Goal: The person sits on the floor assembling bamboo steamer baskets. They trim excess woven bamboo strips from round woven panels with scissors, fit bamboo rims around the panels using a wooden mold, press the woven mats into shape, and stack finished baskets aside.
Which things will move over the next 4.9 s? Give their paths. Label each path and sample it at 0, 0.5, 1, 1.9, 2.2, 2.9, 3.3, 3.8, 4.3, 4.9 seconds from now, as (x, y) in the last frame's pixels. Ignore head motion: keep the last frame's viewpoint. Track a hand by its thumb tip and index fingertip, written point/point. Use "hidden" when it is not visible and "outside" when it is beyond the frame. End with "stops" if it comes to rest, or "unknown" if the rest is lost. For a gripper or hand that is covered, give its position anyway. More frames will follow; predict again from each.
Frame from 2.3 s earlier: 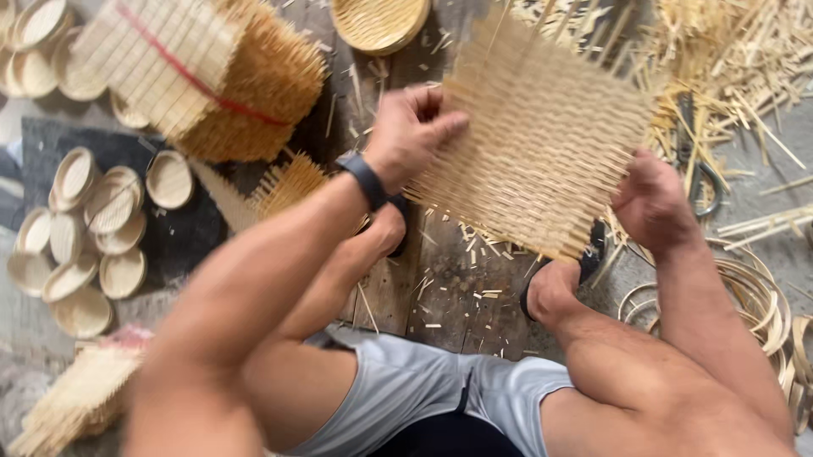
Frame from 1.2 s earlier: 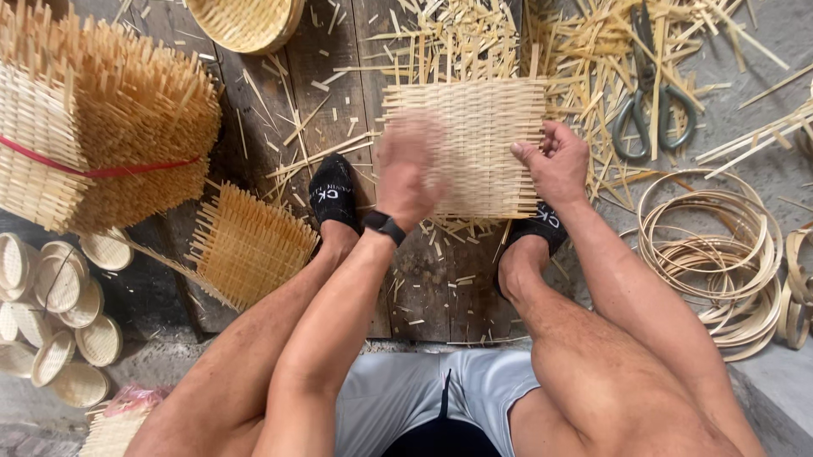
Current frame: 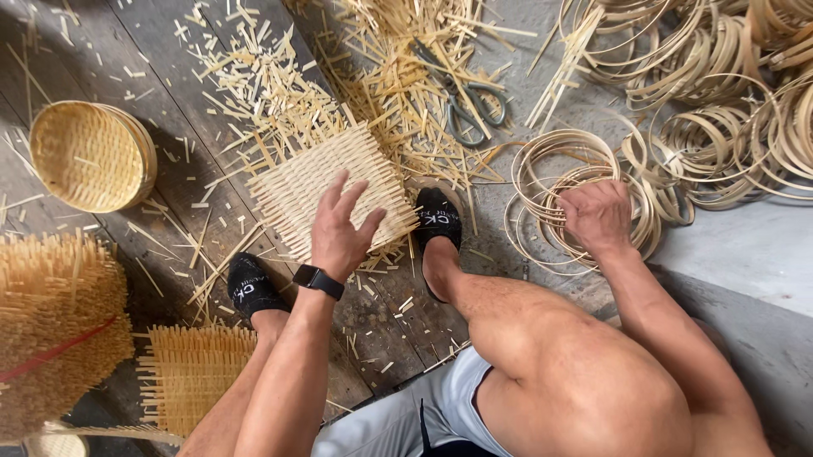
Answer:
thin bamboo rim hoop: (565, 178) (411, 190) (421, 272) (313, 235) (297, 227) (320, 214) (342, 202) (342, 192) (338, 193) (343, 188)
left hand: (382, 212)/(363, 183) (336, 158)/(352, 148) (284, 161)/(328, 229) (212, 178)/(215, 223) (199, 179)/(203, 215) (245, 214)/(249, 201) (290, 213)/(280, 200) (294, 216)/(287, 197) (293, 213)/(283, 207) (298, 210)/(289, 204)
right hand: (554, 199)/(557, 198) (463, 199)/(456, 148) (336, 236)/(340, 226) (353, 171)/(338, 193) (363, 165)/(341, 190) (360, 176)/(366, 162) (381, 173)/(379, 170) (383, 166)/(382, 157) (378, 169)/(382, 163) (383, 166)/(387, 157)

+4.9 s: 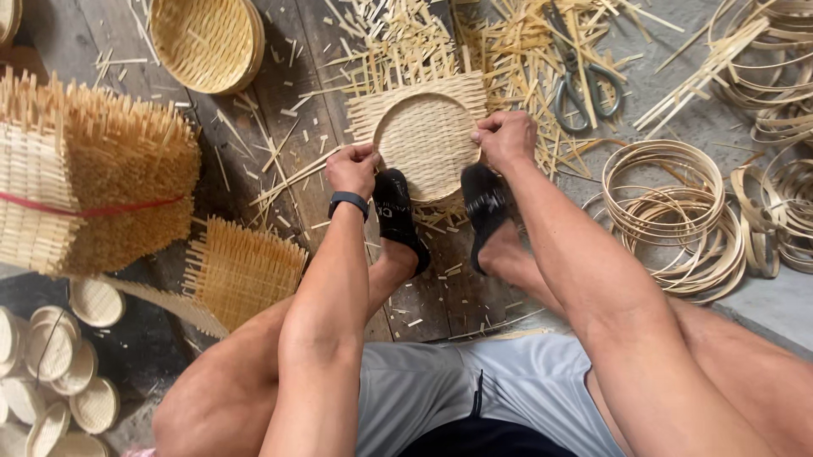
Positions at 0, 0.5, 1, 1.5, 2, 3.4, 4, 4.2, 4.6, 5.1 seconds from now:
woven bamboo mat: (422, 137) (422, 137) (438, 125) (442, 128) (448, 124) (429, 159) (426, 133) (426, 133) (426, 136) (431, 148)
round wooden mold: hidden hidden hidden hidden hidden hidden (418, 127) (421, 125) (423, 126) (427, 141)
large metal scissors: (575, 71) (575, 71) (575, 71) (575, 71) (575, 71) (575, 71) (575, 71) (575, 71) (560, 89) (498, 123)
left hand: (376, 155)/(369, 147) (376, 154)/(370, 149) (427, 107)/(428, 96) (428, 108)/(429, 100) (424, 103)/(427, 100) (438, 117)/(419, 101) (418, 186)/(426, 174) (437, 143)/(389, 123) (446, 159)/(403, 98) (467, 156)/(407, 113)
right hand: (475, 135)/(481, 127) (461, 131)/(468, 118) (418, 192)/(407, 153) (415, 197)/(406, 155) (414, 198)/(401, 156) (463, 83)/(466, 121) (617, 68)/(626, 69) (565, 115)/(587, 92) (557, 130)/(564, 120) (502, 147)/(533, 116)

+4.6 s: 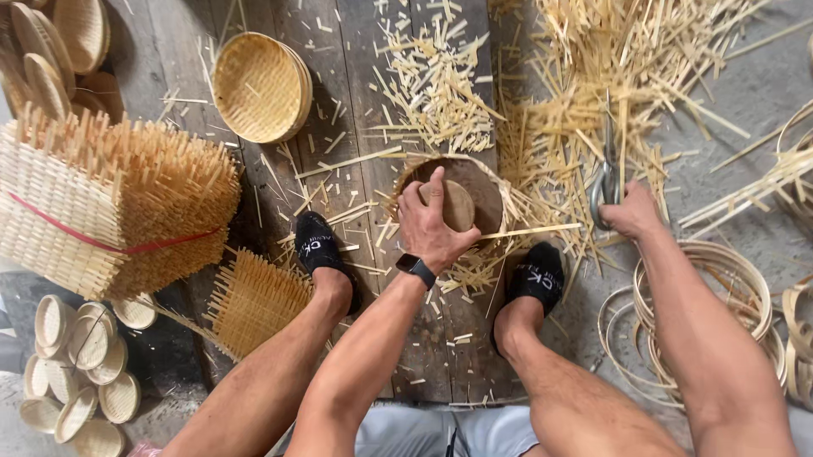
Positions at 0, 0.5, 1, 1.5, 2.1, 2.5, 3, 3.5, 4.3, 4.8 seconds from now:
woven bamboo mat: (457, 207) (461, 218) (461, 219) (461, 226) (459, 225) (457, 224) (456, 224) (456, 219) (451, 219) (448, 219)
round wooden mold: (455, 199) (457, 213) (460, 216) (464, 226) (461, 225) (460, 226) (457, 226) (455, 220) stops
large metal scissors: (607, 171) (534, 202) (532, 193) (525, 197) (525, 200) (521, 204) (514, 197) (517, 194) (526, 195) (527, 195)
left hand: (474, 233)/(438, 172) (497, 233)/(441, 184) (487, 245)/(467, 185) (471, 264)/(494, 209) (484, 250)/(466, 198) (485, 252)/(469, 199) (476, 257)/(474, 202) (486, 236)/(423, 200) (476, 251)/(438, 194) (477, 256)/(458, 196)
right hand: (598, 212)/(608, 202) (536, 225)/(573, 199) (544, 196)/(571, 191) (548, 200)/(567, 196) (554, 205)/(565, 199) (539, 218)/(565, 204) (540, 205)/(559, 194) (533, 204)/(561, 192) (555, 195)/(566, 194) (549, 191)/(566, 195)

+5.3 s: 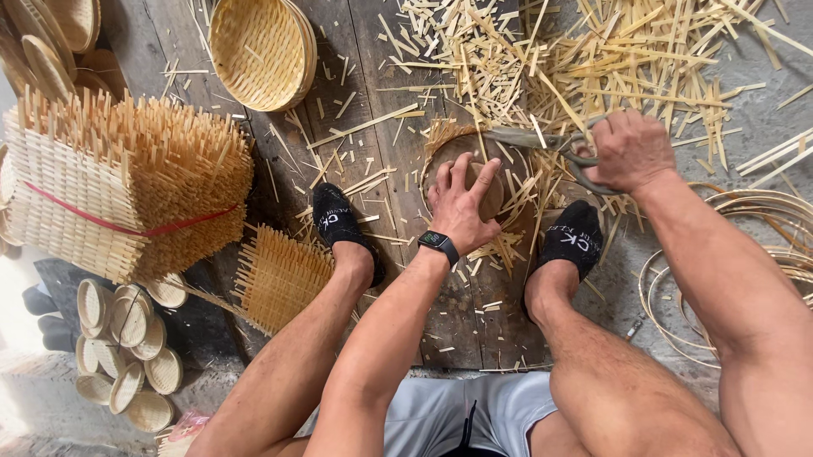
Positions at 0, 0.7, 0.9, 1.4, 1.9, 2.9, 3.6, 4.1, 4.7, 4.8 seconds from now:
woven bamboo mat: (475, 180) (482, 183) (481, 186) (482, 190) (483, 195) (490, 198) (490, 201) (490, 179) (485, 163) (496, 170)
thin bamboo rim hoop: hidden (482, 186) (481, 187) (482, 193) (483, 196) (490, 198) (490, 201) (490, 179) (490, 170) (501, 175)
round wooden mold: (476, 182) (482, 185) (482, 186) (483, 191) (485, 197) (483, 205) (485, 202) (488, 180) (498, 180) (509, 181)
large metal scissors: (561, 145) (552, 150) (568, 150) (564, 149) (604, 100) (641, 107) stops
left hand: (488, 228)/(497, 162) (499, 219)/(491, 154) (490, 222)/(501, 159) (482, 235)/(515, 181) (489, 239)/(513, 182) (491, 148)/(481, 146) (442, 196)/(435, 193) (469, 211)/(468, 210) (457, 211)/(453, 192) (471, 211)/(461, 190)
right hand: (580, 150)/(611, 141) (580, 155)/(602, 146) (588, 153)/(615, 147) (584, 155)/(617, 147) (606, 137)/(651, 133) (527, 182)/(531, 177) (542, 197)/(548, 193) (530, 206)/(528, 205) (523, 192)/(528, 173) (512, 198)/(523, 175)

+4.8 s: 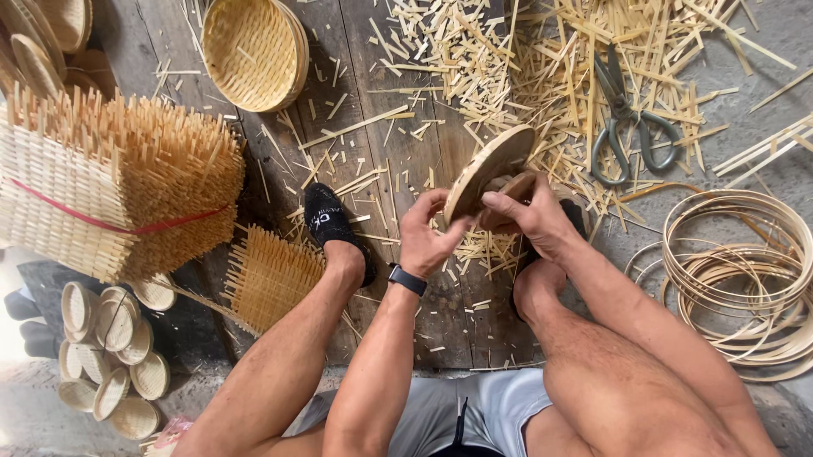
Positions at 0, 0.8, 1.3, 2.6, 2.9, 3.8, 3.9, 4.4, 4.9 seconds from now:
woven bamboo mat: (483, 168) (418, 165) (430, 161) (241, 51) stops
thin bamboo rim hoop: (488, 173) (418, 165) (430, 161) (241, 51) stops
round wooden mold: (497, 182) (561, 180) (579, 180) (552, 166) (479, 145) (478, 139) (478, 139) hidden hidden
woven bamboo mat: (201, 305) (201, 305) (201, 305) (201, 305) (201, 305) (111, 379) (99, 328) (466, 155) (468, 164)
left hand: (460, 209)/(449, 189) (359, 174)/(385, 174) (393, 213)/(396, 188) (434, 133)/(423, 122) (434, 161)/(419, 142) (99, 360)/(96, 363) (88, 338)/(91, 345) (409, 172)/(407, 173) (416, 179)/(412, 175)
right hand: (499, 196)/(510, 175) (595, 200)/(559, 168) (607, 200)/(577, 165) (580, 170)/(545, 140) (513, 156)/(496, 158) (535, 170)/(529, 172) (533, 162)/(529, 165) (527, 145)/(524, 137) (515, 163)/(525, 152)

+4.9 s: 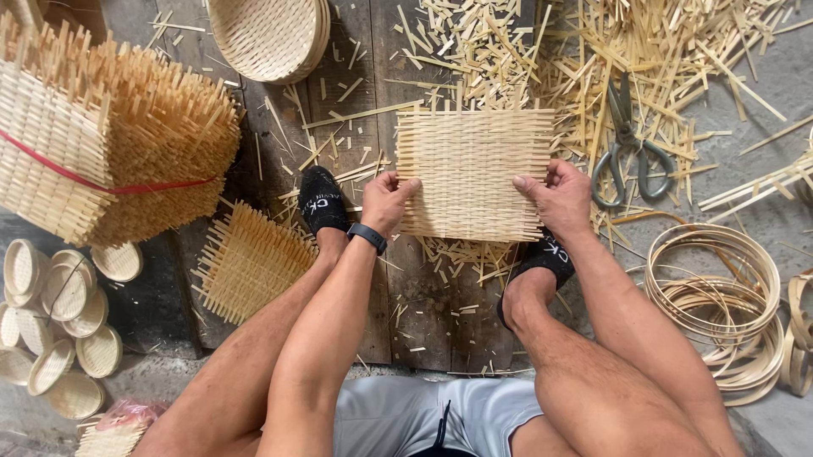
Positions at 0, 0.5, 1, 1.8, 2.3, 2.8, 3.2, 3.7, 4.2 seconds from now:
thin bamboo rim hoop: hidden hidden hidden (709, 291) (771, 280) (610, 316) (575, 356) (552, 299) (493, 217)
left hand: (416, 181)/(413, 177) (450, 231)/(480, 189) (452, 245)/(475, 197) (451, 243)/(470, 202) (541, 222)/(534, 174) (549, 187)/(550, 196) (498, 171)/(502, 261) (483, 148)/(494, 201) (426, 128)/(434, 159)
right hand: (517, 180)/(528, 170) (513, 182)/(527, 177) (540, 212)/(548, 200) (667, 320)/(672, 311) (735, 305)/(740, 297) (635, 323)/(672, 262) (529, 278)/(541, 271) (501, 212)/(524, 202) (611, 148)/(564, 168)

